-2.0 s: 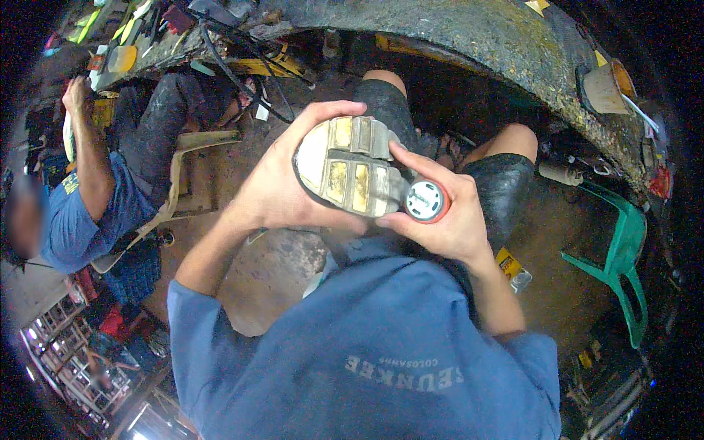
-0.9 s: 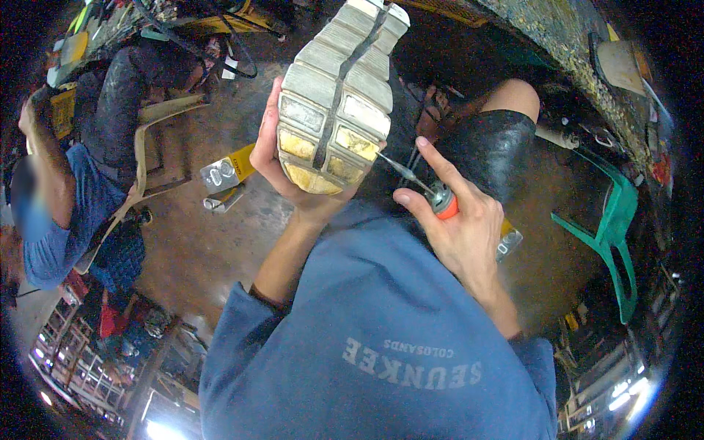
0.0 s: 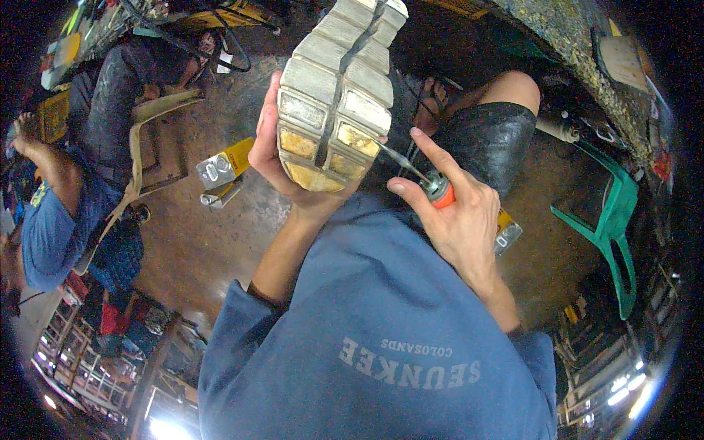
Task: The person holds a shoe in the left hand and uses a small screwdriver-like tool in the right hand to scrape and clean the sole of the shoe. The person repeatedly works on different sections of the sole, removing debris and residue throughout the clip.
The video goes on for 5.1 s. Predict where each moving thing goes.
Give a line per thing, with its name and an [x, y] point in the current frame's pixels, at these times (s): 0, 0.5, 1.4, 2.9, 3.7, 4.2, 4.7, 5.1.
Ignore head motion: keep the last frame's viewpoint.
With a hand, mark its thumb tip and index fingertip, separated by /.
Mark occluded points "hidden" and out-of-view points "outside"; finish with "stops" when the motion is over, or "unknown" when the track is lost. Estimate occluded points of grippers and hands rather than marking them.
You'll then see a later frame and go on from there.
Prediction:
sneaker with grey and yellow segmented sole: [338, 88] [344, 90] [353, 85] [336, 82] [359, 95] [362, 93] stops
screwdriver-like tool with orange handle: [430, 185] [428, 182] [451, 159] [435, 157] [442, 153] [434, 161] stops
left hand: [383, 142]/[270, 112] [389, 151]/[277, 114] [383, 149]/[289, 47] [277, 132]/[334, 13] [277, 41]/[358, 23] [281, 43]/[364, 28] [284, 44]/[364, 29] [287, 44]/[366, 30]
right hand: [390, 186]/[417, 131] [389, 183]/[411, 132] [396, 171]/[424, 82] [397, 170]/[413, 91] [396, 157]/[424, 82] [381, 170]/[423, 78] [382, 177]/[420, 82] [380, 181]/[421, 84]

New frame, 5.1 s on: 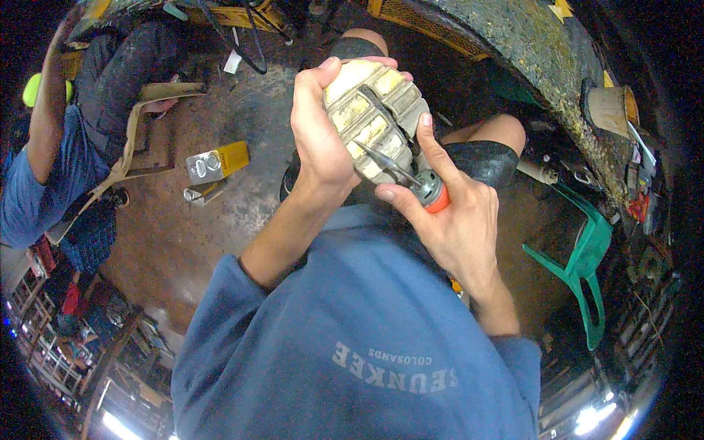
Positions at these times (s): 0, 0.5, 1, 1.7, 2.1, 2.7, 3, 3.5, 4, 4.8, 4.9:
sneaker with grey and yellow segmented sole: [376, 119] [376, 120] [376, 121] [375, 121] [375, 121] [345, 79] [352, 98] [355, 141] [383, 148] [409, 132] [407, 132]
screwdriver-like tool with orange handle: [425, 188] [425, 191] [425, 192] [428, 188] [434, 180] [435, 180] [393, 184] [397, 208] [560, 127] [457, 220] [456, 217]
left hand: [318, 59]/[387, 61] [318, 59]/[386, 61] [317, 62]/[385, 61] [315, 66]/[381, 62] [315, 67]/[380, 62] [226, 86]/[288, 18] [222, 113]/[287, 55] [288, 125]/[337, 145] [326, 164]/[389, 159] [350, 118]/[419, 132] [355, 117]/[419, 132]
right hand: [376, 195]/[424, 115] [378, 202]/[424, 114] [377, 205]/[422, 117] [378, 195]/[420, 118] [396, 183]/[422, 123] [388, 185]/[416, 120] [362, 191]/[381, 133] [378, 228]/[372, 172] [538, 127]/[555, 104] [433, 211]/[463, 220] [434, 209]/[463, 218]

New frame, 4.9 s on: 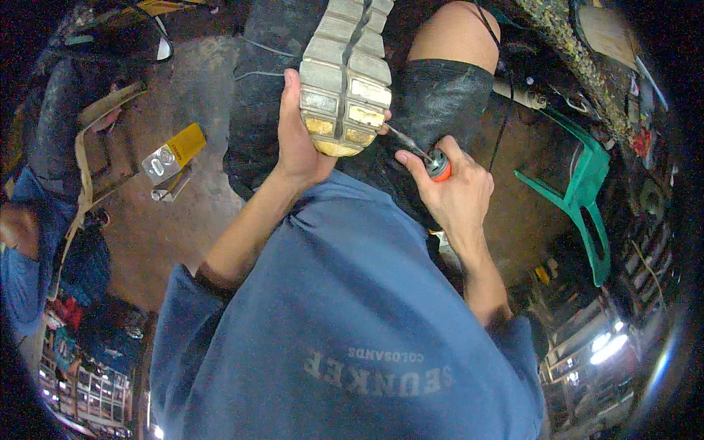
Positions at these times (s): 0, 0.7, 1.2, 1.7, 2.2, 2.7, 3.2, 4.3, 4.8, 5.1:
sneaker with grey and yellow segmented sole: [347, 71] [348, 82] [350, 83] [356, 85] stops
left hand: [275, 71]/[363, 69] [272, 78]/[353, 67] [281, 73]/[362, 69] [291, 71]/[370, 76] [294, 71]/[369, 76] [300, 71]/[369, 72] [299, 72]/[363, 69] [299, 74]/[363, 72] [284, 75]/[363, 69] [294, 76]/[360, 71]
right hand: [401, 157]/[439, 162] [388, 154]/[431, 153] [384, 156]/[428, 149] [383, 160]/[425, 151] [383, 164]/[425, 150] [386, 161]/[426, 149] [389, 155]/[432, 153] [382, 160]/[424, 149] stops

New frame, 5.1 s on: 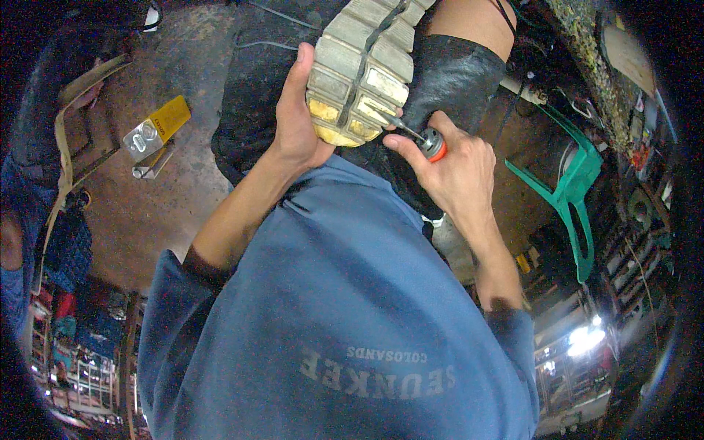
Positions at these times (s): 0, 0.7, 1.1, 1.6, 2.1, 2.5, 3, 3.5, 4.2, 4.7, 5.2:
screwdriver-like tool with orange handle: [427, 141] [427, 144] [427, 143] [430, 139] [438, 142] [439, 150] [436, 147] [430, 145] [437, 151] [428, 149] [432, 145]
left hand: [299, 47]/[369, 47] [291, 43]/[378, 44] [304, 40]/[378, 49] [301, 44]/[366, 44] [286, 43]/[377, 44] [287, 34]/[380, 34] [295, 35]/[381, 35] [305, 35]/[388, 41] [296, 34]/[383, 33] stops
right hand: [387, 143]/[430, 135] [387, 148]/[432, 136] [389, 148]/[434, 135] [391, 137]/[437, 136] [400, 141]/[444, 141] [403, 151]/[444, 144] [399, 147]/[442, 140] [391, 148]/[435, 136] [399, 154]/[441, 138] [389, 153]/[434, 139] [397, 145]/[439, 137]

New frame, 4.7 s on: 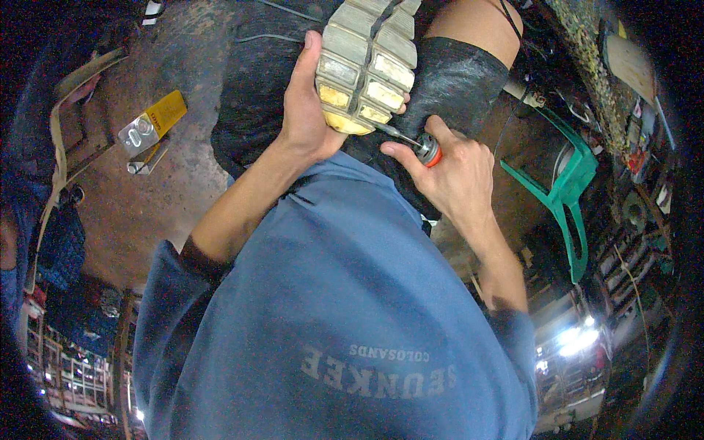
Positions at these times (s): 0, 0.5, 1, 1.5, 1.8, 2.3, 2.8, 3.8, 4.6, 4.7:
sneaker with grey and yellow segmented sole: [366, 60] [361, 57] [354, 56] [356, 58] [355, 58] [355, 58] [364, 61] [374, 56] [392, 59] [392, 59]
screwdriver-like tool with orange handle: [421, 146] [425, 143] [435, 146] [432, 149] [434, 146] [431, 149] [426, 142] [421, 138] stops
left hand: [299, 34]/[381, 39] [297, 33]/[381, 35] [287, 35]/[358, 28] [294, 38]/[355, 31] [294, 37]/[356, 30] [290, 36]/[358, 31] [293, 35]/[372, 34] [316, 37]/[381, 43] [337, 38]/[401, 49] [338, 39]/[401, 49]
right hand: [383, 149]/[428, 136] [391, 141]/[433, 135] [402, 143]/[445, 145] [397, 146]/[441, 139] [402, 145]/[446, 139] [397, 150]/[441, 139] [386, 143]/[431, 134] stops

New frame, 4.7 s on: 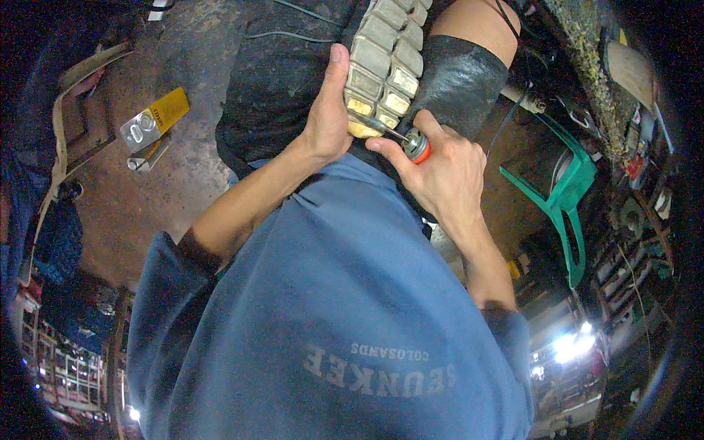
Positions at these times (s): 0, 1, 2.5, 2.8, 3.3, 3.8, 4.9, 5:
sneaker with grey and yellow segmented sole: [383, 62] [375, 60] [380, 62] [375, 61] [377, 62] [375, 63] [364, 60] [366, 60]
left hand: [328, 42]/[394, 51] [317, 40]/[383, 44] [324, 45]/[392, 51] [316, 40]/[385, 45] [323, 44]/[388, 49] [318, 45]/[382, 47] [306, 50]/[354, 47] [308, 48]/[358, 46]

